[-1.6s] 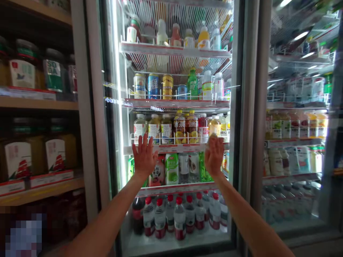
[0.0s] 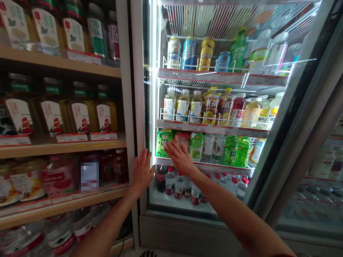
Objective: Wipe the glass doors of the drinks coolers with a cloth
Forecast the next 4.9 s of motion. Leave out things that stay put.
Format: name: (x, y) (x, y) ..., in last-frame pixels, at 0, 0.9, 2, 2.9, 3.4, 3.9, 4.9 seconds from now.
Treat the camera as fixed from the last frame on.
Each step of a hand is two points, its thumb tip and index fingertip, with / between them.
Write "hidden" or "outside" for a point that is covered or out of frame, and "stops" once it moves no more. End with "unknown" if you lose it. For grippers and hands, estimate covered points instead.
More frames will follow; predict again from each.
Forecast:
small beige cloth: (169, 146) (183, 155) (221, 169) (254, 166) (268, 161) (239, 133) (214, 118)
left hand: (153, 165)/(152, 153) (163, 178)/(165, 164) (198, 180)/(203, 167) (217, 173)/(224, 162) (210, 165)/(217, 154) (233, 153)/(240, 141) (211, 129)/(218, 118)
right hand: (171, 158)/(163, 151) (185, 169)/(178, 161) (222, 176)/(216, 166) (249, 170)/(251, 159) (263, 164)/(270, 153) (239, 146)/(246, 131) (240, 131)/(251, 117)

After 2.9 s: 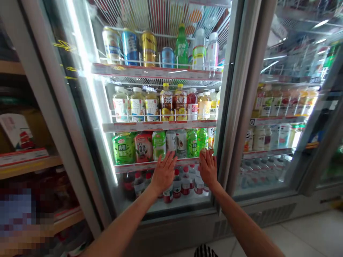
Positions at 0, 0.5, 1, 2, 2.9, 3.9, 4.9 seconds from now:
small beige cloth: (204, 153) (214, 147) (182, 126) (157, 115) (146, 121) (147, 97) (190, 88)
left hand: (173, 169)/(178, 156) (165, 162)/(170, 150) (181, 147)/(184, 134) (158, 126)/(160, 115) (147, 130)/(146, 118) (146, 105)/(148, 92) (184, 90)/(190, 79)
right hand: (202, 158)/(201, 148) (211, 150)/(214, 140) (184, 138)/(186, 123) (187, 124)/(192, 110) (178, 119)/(179, 105) (193, 107)/(195, 94) (208, 105)/(212, 90)

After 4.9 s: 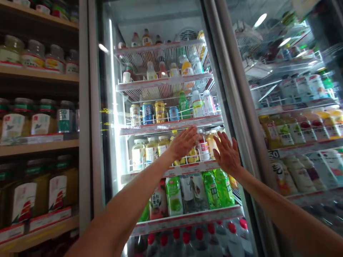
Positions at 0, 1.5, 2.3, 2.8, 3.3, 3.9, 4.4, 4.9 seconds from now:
small beige cloth: (195, 136) (199, 138) (177, 166) (151, 168) (121, 163) (145, 194) (164, 176) (161, 154)
left hand: (190, 139)/(193, 130) (194, 146)/(199, 137) (173, 169)/(179, 162) (148, 173)/(153, 165) (129, 176)/(128, 166) (143, 198)/(147, 188) (162, 180)/(166, 171) (166, 165)/(167, 155)
right hand: (215, 148)/(214, 135) (215, 142)/(213, 129) (200, 143)/(198, 131) (199, 148)/(196, 136) (199, 150)/(197, 138) (199, 154)/(196, 141) (197, 168)/(193, 155) (197, 169)/(193, 156)

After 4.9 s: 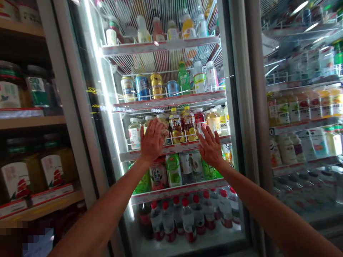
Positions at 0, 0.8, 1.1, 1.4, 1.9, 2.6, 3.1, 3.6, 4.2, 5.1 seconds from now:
small beige cloth: (162, 131) (171, 124) (188, 141) (184, 129) (191, 138) (167, 119) (168, 120) (169, 131) (165, 134) (191, 127)
left hand: (167, 142)/(169, 131) (173, 135)/(176, 124) (185, 145)/(191, 137) (185, 138)/(188, 128) (187, 142)/(192, 134) (171, 128)/(173, 117) (172, 131)/(173, 119) (170, 141)/(173, 131) (168, 145)/(166, 128) (156, 150)/(149, 136)
right hand: (199, 145)/(196, 132) (199, 145)/(197, 132) (199, 145)/(199, 131) (200, 145)/(199, 131) (200, 145)/(200, 131) (200, 145)/(200, 131) (200, 145)/(201, 131) (200, 145)/(200, 131) (166, 146)/(162, 130) (190, 127)/(190, 113)

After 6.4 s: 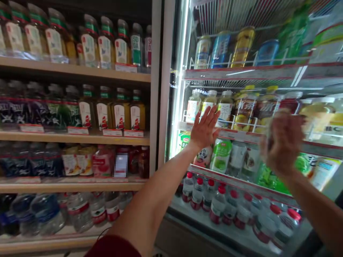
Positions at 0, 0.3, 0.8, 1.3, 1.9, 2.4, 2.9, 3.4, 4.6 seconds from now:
small beige cloth: outside (326, 130) (319, 140) (282, 141) outside (321, 146) (287, 143) (254, 148) (300, 157)
left hand: (220, 129)/(219, 112) (218, 129)/(220, 112) (217, 136)/(223, 120) (217, 137)/(222, 123) stops

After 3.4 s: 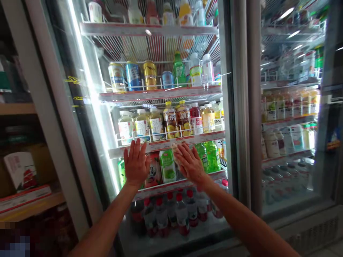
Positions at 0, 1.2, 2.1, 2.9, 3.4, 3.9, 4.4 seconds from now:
small beige cloth: (179, 153) (204, 148) (190, 149) (201, 152) (199, 156) (196, 156) (192, 160)
right hand: (184, 162)/(179, 150) (203, 158)/(201, 147) (189, 156)/(187, 144) (199, 162)/(197, 151) (199, 166)/(198, 155) (198, 166)/(197, 155) (195, 171)/(191, 161)

